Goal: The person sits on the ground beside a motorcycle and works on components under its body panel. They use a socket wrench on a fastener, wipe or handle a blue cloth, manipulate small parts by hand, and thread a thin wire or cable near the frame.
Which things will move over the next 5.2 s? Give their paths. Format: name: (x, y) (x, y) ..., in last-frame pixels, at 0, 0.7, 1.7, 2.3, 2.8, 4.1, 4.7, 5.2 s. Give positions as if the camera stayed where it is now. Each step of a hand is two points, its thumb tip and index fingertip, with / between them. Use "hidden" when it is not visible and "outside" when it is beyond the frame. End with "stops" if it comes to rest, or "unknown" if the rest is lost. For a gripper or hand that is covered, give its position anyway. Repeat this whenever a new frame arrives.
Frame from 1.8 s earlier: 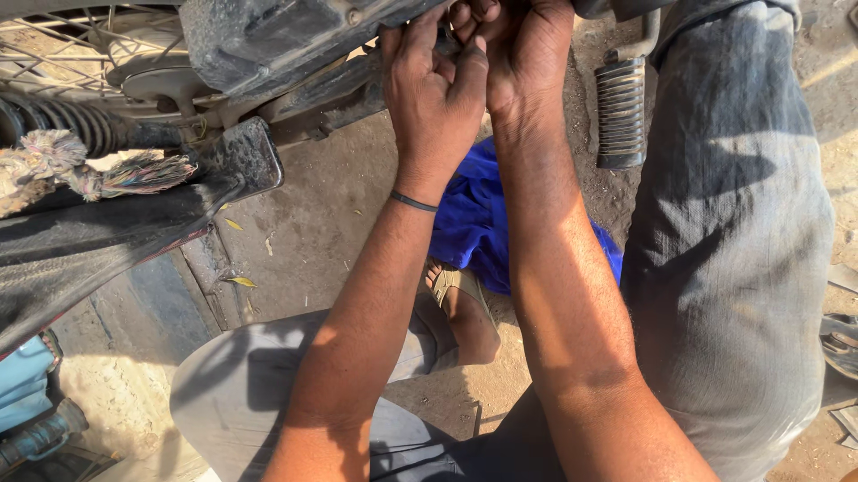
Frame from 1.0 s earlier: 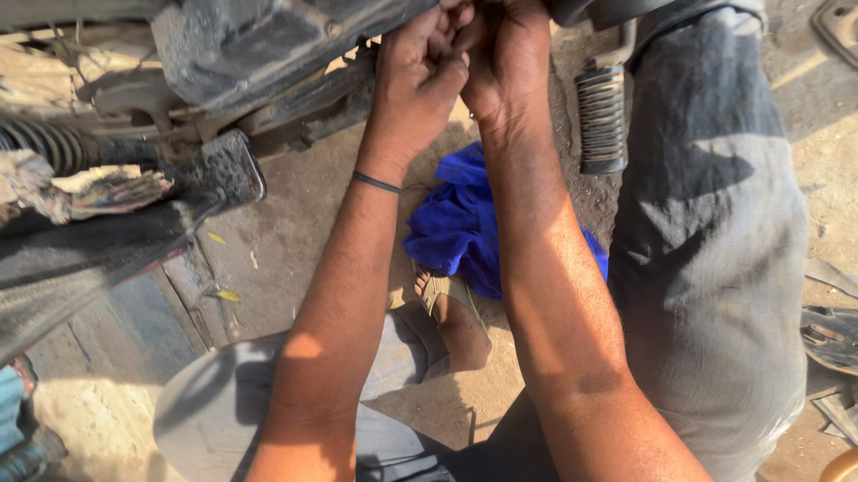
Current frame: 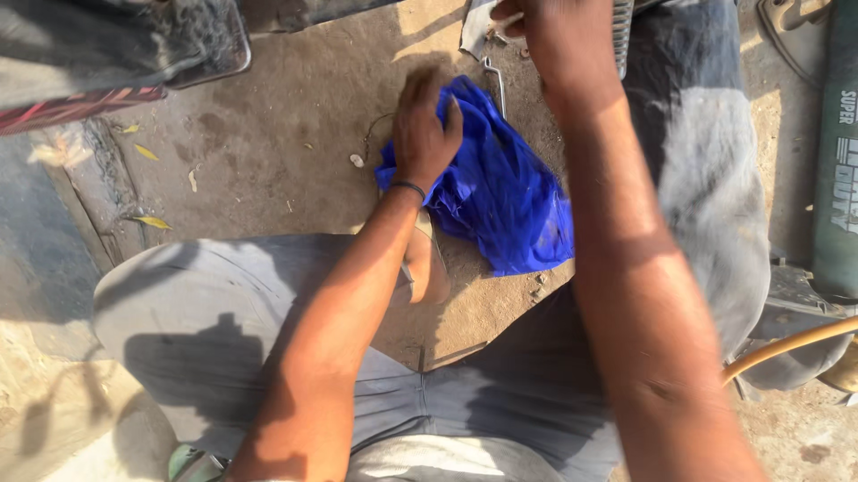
thin metal wire: (371, 130) hidden (472, 52) (486, 68) (531, 27) (487, 70) (479, 64) (476, 61)
blue cloth: (485, 181) (499, 197) stops
left hand: (460, 112)/(446, 70) (422, 97)/(415, 80) (449, 61)/(454, 33) (481, 88)/(490, 66) (503, 107)/(524, 97) (396, 97)/(395, 96) (369, 68)/(371, 101) (373, 71)/(370, 96)
right hand: outside/(504, 10) (510, 136)/(511, 92) (516, 77)/(527, 31) (550, 71)/(536, 56) outside/(629, 0) (565, 64)/(560, 55) (557, 75)/(554, 58) (534, 105)/(525, 80)

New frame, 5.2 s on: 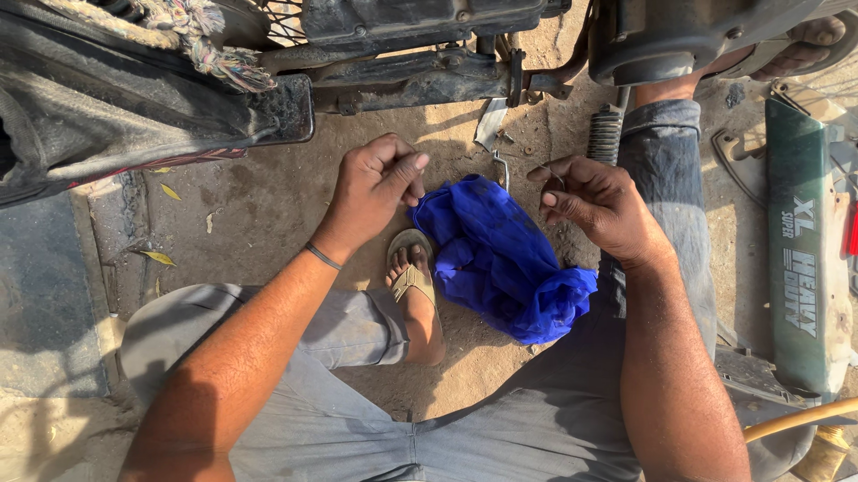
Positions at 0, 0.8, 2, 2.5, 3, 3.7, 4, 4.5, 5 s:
thin metal wire: (485, 151) (449, 207) (456, 187) (467, 185) (463, 181) (459, 191) (453, 182) (458, 189) (463, 180)
left hand: (425, 158)/(418, 176) (436, 165)/(427, 183) (452, 164)/(439, 155) (459, 173)/(441, 172) (446, 171)/(438, 180) (458, 173)/(435, 183) (451, 161)/(420, 187) (461, 178)/(451, 170) (457, 164)/(450, 186)
right hand: (547, 198)/(540, 177) (473, 227)/(459, 235) (466, 200)/(457, 199) (467, 198)/(468, 203) (474, 186)/(480, 185) (455, 203)/(458, 207) (457, 195)/(458, 199) (459, 197)/(464, 202) (467, 189)/(474, 191)

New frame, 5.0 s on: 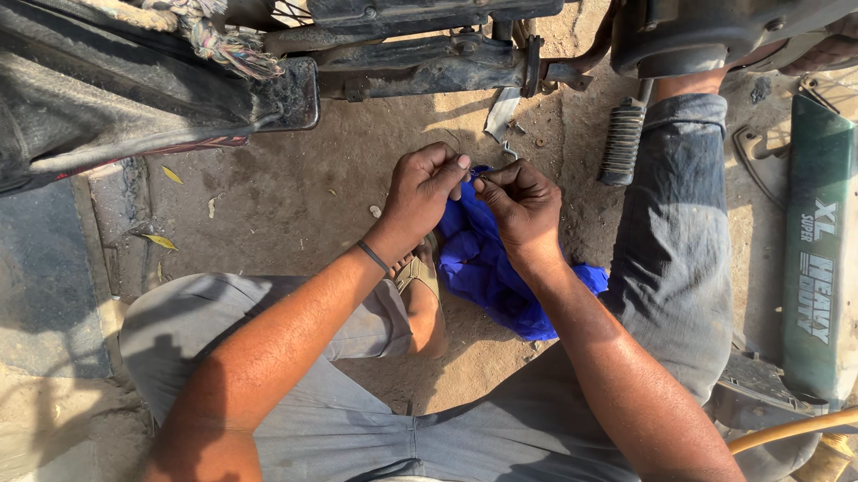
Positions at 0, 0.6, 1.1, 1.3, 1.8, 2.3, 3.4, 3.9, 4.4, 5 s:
thin metal wire: (473, 174) (477, 168) (460, 187) (464, 181) (477, 191) (474, 180) (463, 182) (476, 186) (482, 176) (476, 195)
left hand: (468, 158)/(459, 180) (463, 160)/(461, 165) (458, 160)/(453, 171) (462, 160)/(457, 165) (479, 176)/(477, 173) (473, 160)/(471, 168) (464, 156)/(455, 167) (467, 187)/(462, 173) (476, 180)/(467, 175) (478, 185)/(466, 125)
right hand: (477, 183)/(484, 187) (493, 180)/(491, 186) (465, 207)/(473, 204) (468, 201)/(473, 200) (481, 200)/(469, 202) (486, 186)/(485, 194) (471, 195)/(479, 200) (493, 191)/(490, 188) (490, 181)/(497, 189) (474, 204)/(481, 208)

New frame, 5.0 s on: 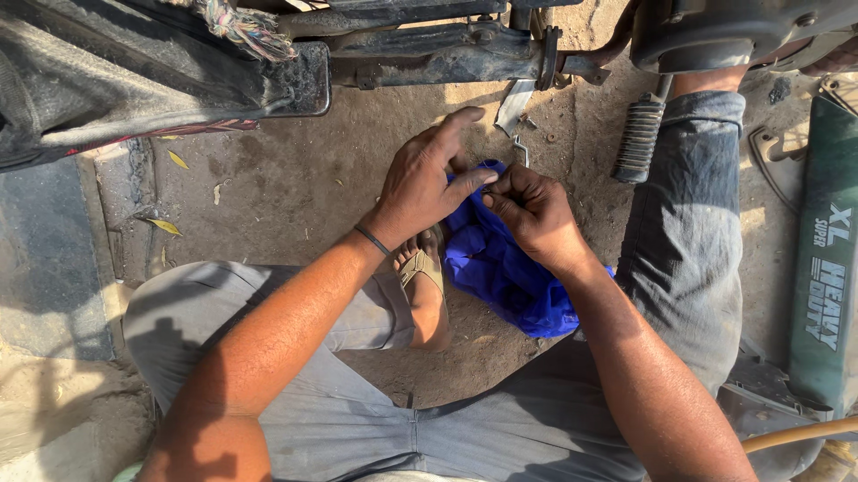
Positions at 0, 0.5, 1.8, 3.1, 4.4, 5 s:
thin metal wire: (488, 187) (480, 181) (509, 179) (490, 176) stops
left hand: (490, 177)/(481, 115) (480, 168)/(470, 155) (487, 193)/(492, 181) (484, 174)/(485, 167) (485, 167)/(472, 186) (463, 149)/(480, 134)
right hand: (485, 197)/(492, 201) (481, 194)/(486, 197) (510, 191)/(515, 196) (494, 187)/(503, 187) stops

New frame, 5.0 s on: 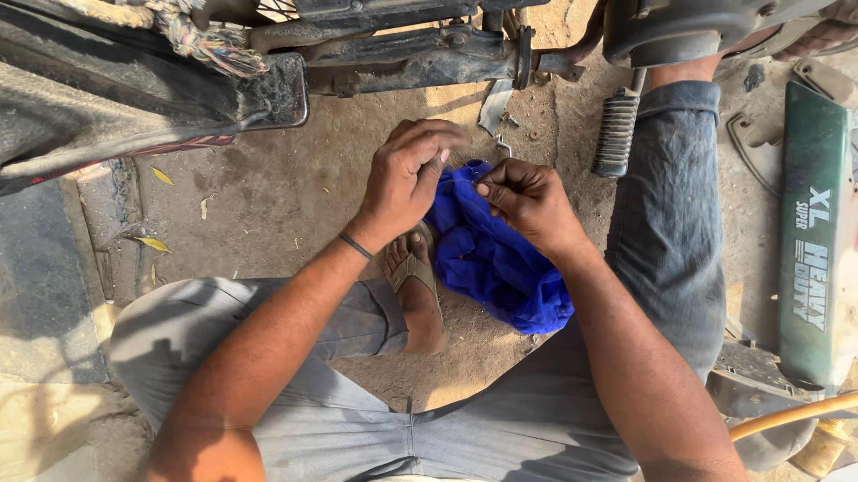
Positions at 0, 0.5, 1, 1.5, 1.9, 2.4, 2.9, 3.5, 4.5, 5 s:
thin metal wire: (476, 179) (480, 190) (464, 186) (478, 185) (467, 187) (467, 180) (460, 182) (464, 168) (462, 169) (473, 159)
left hand: (442, 152)/(457, 137) (478, 194)/(470, 177) (456, 165)/(430, 185) (452, 156)/(462, 151) (461, 158)/(464, 164) (465, 165)/(471, 168) (449, 164)/(461, 175) (455, 158)/(451, 152) (449, 166)/(460, 152) (462, 161)/(460, 142)
right hand: (480, 189)/(482, 193) (485, 191)/(487, 200) (473, 212)/(477, 196) (476, 199)/(469, 205) (474, 200)/(464, 206) (470, 190)/(459, 199) (474, 194)/(459, 213) (479, 184)/(473, 173) (472, 185)/(458, 180) (486, 172)/(475, 165)

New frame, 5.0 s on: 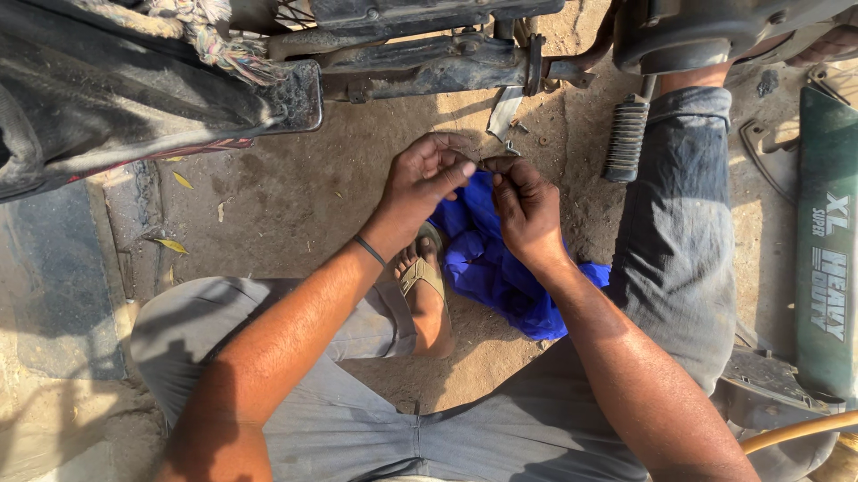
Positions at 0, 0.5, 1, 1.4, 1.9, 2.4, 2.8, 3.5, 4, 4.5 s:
thin metal wire: (483, 163) (477, 166) (470, 175) (472, 178) (471, 166) (462, 164) (442, 170) (344, 257) (349, 197) (353, 225)
left hand: (472, 165)/(470, 147) (461, 163)/(469, 159) (457, 175)/(472, 166) (465, 162)/(443, 129) (462, 159)/(464, 152) (439, 138)/(447, 137) (405, 108)/(418, 105) (322, 99)/(362, 105) (310, 96)/(336, 95) (319, 98)/(328, 97)
right hand: (496, 176)/(485, 169) (490, 178)/(481, 165) (491, 179)/(477, 181) (491, 190)/(471, 189) (486, 179)/(474, 176) (484, 182)/(461, 183) (468, 206)/(444, 204) (368, 302)/(343, 291) (362, 237)/(338, 222) (376, 263)/(358, 260)

